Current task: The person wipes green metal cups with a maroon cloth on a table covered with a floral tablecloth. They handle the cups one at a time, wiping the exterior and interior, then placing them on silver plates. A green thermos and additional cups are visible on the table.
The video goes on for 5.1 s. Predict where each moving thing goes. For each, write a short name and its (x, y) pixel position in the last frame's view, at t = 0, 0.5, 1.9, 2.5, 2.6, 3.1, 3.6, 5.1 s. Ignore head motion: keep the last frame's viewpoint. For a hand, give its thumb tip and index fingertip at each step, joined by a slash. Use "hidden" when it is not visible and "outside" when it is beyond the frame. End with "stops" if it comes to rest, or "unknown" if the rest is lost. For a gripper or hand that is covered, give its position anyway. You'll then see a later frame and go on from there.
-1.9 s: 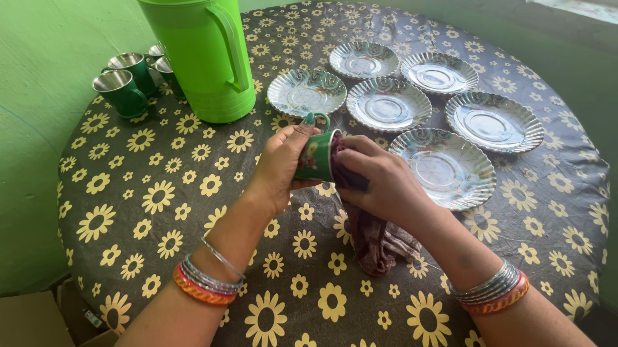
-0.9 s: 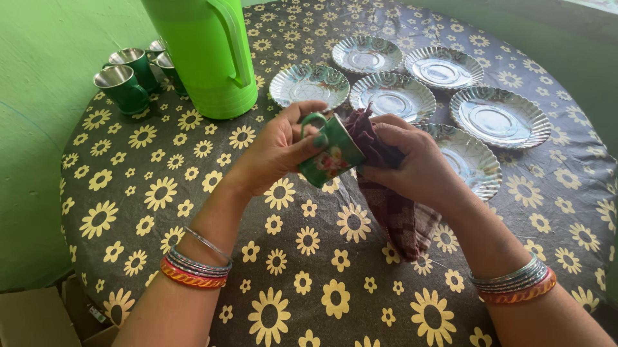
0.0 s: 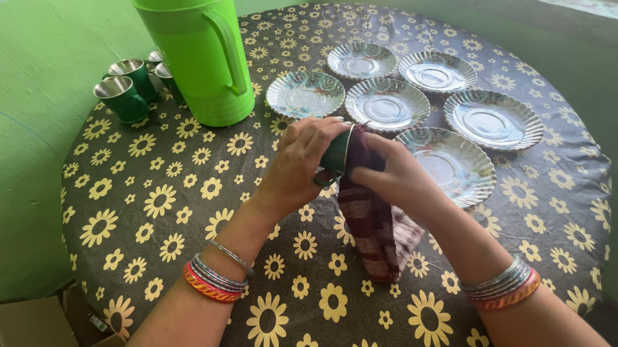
green metal cup with flower print: (331, 150) (335, 150) (328, 162) (329, 163) (330, 164) (352, 153) (330, 168) (341, 146)
maroon striped cloth: (374, 205) (377, 205) (354, 184) (352, 185) (355, 187) (401, 186) (353, 199) (383, 189)
left hand: (329, 170)/(343, 124) (328, 163)/(348, 127) (306, 130)/(322, 143) (307, 132)/(322, 140) (309, 135)/(322, 137) (324, 134)/(334, 138) (316, 129)/(332, 155) (326, 135)/(336, 125)
right hand: (356, 177)/(351, 154) (359, 171)/(344, 151) (349, 173)/(344, 143) (348, 170)/(340, 145) (358, 169)/(346, 143) (386, 138)/(369, 147) (345, 178)/(351, 149) (372, 138)/(363, 141)

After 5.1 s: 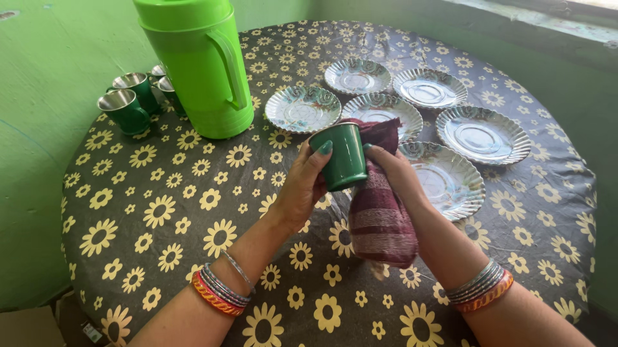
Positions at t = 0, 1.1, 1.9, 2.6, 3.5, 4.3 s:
green metal cup with flower print: (340, 156) (334, 167) (335, 165) (345, 166) (347, 168) (317, 140)
maroon striped cloth: (380, 198) (360, 182) (367, 181) (380, 180) (388, 194) (382, 183)
left hand: (326, 146)/(335, 136) (341, 163)/(337, 141) (343, 166)/(335, 143) (342, 165)/(342, 141) (331, 164)/(349, 155) (312, 145)/(310, 131)
right hand: (370, 148)/(361, 151) (357, 161)/(365, 131) (362, 158)/(365, 130) (383, 149)/(383, 129) (379, 142)/(371, 136) (385, 150)/(389, 136)

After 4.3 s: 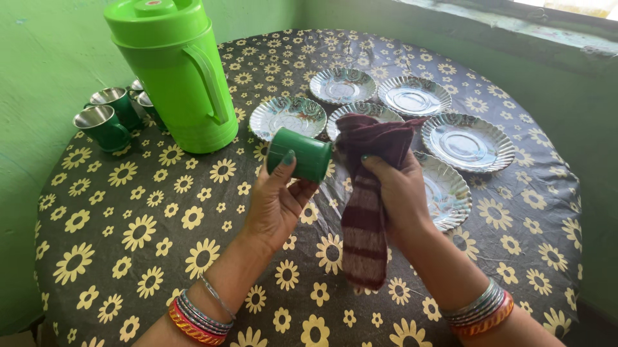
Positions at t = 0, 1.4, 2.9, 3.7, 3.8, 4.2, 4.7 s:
green metal cup with flower print: (299, 155) (299, 153) (295, 154) (280, 142) (286, 145) (312, 158) (293, 147)
maroon striped cloth: (367, 196) (354, 202) (345, 218) (349, 217) (353, 197) (343, 211) (345, 219)
left hand: (293, 161)/(293, 145) (295, 158)/(293, 144) (286, 154)/(296, 153) (291, 154)/(257, 130) (295, 155)/(264, 134) (306, 166)/(300, 148) (293, 156)/(272, 138)
right hand: (368, 162)/(372, 148) (352, 162)/(355, 150) (332, 188)/(327, 167) (342, 171)/(342, 157) (362, 162)/(368, 145) (349, 171)/(351, 152) (344, 175)/(345, 159)

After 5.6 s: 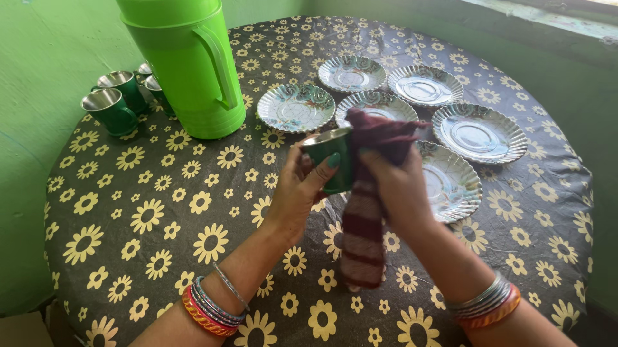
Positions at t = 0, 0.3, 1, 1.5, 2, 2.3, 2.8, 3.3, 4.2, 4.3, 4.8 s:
green metal cup with flower print: (329, 160) (323, 165) (328, 165) (326, 167) (322, 163) (345, 171) (343, 172) (340, 162) (320, 153) (315, 154) (326, 164)
maroon striped cloth: (365, 196) (353, 197) (357, 193) (357, 198) (350, 198) (385, 198) (385, 198) (379, 197) (355, 198) (354, 198) (360, 190)
left hand: (332, 161)/(322, 139) (336, 163)/(324, 147) (339, 163)/(330, 149) (338, 166)/(333, 152) (334, 165)/(322, 147) (344, 178)/(342, 152) (340, 179)/(339, 152) (331, 169)/(322, 138) (344, 165)/(320, 142) (325, 155)/(316, 144) (333, 165)/(331, 145)
right hand: (368, 155)/(369, 130) (356, 162)/(361, 132) (358, 157)/(358, 124) (354, 163)/(356, 130) (351, 166)/(354, 138) (372, 148)/(369, 132) (373, 146)/(368, 127) (376, 148)/(373, 137) (347, 158)/(359, 131) (349, 166)/(352, 133) (363, 157)/(367, 127)

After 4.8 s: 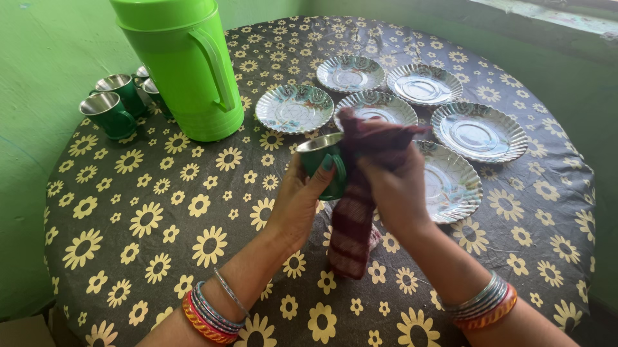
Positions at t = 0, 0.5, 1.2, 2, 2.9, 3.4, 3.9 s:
green metal cup with flower print: (323, 165) (339, 169) (327, 175) (327, 175) (298, 150) (299, 147) (301, 145)
maroon striped cloth: (357, 191) (374, 198) (353, 201) (350, 199) (344, 220) (350, 214) (356, 227)
left hand: (330, 166)/(328, 146) (323, 168)/(341, 155) (324, 160)/(310, 145) (336, 169)/(319, 145) (268, 146)/(288, 140) (270, 147)/(281, 134) (270, 146)/(288, 136)
right hand: (360, 158)/(364, 127) (371, 152)/(372, 138) (347, 165)/(352, 140) (351, 170)/(349, 149) (329, 182)/(334, 156) (347, 168)/(343, 145) (333, 188)/(328, 166)

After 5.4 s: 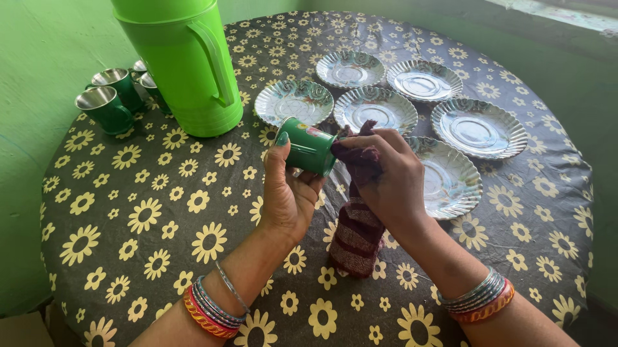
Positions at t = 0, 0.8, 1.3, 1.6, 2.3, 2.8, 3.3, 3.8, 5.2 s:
green metal cup with flower print: (306, 147) (308, 143) (304, 141) (307, 145) (330, 157) (343, 165) (339, 172) (351, 159) (319, 155)
maroon striped cloth: (359, 204) (369, 213) (360, 224) (364, 206) (373, 201) (376, 194) (370, 194) (387, 205) (351, 205)
left hand: (280, 144)/(292, 136) (289, 145)/(283, 127) (284, 144)/(284, 128) (289, 143)/(290, 132) (332, 166)/(307, 131) (341, 170)/(322, 139) (337, 169)/(324, 147) (308, 149)/(325, 131) (339, 162)/(314, 136)
right hand: (350, 161)/(349, 141) (357, 160)/(352, 145) (339, 183)/(336, 164) (353, 160)/(356, 140) (367, 149)/(362, 135) (377, 145)/(374, 127) (369, 150)/(362, 128) (386, 140)/(374, 144) (358, 157)/(358, 138)

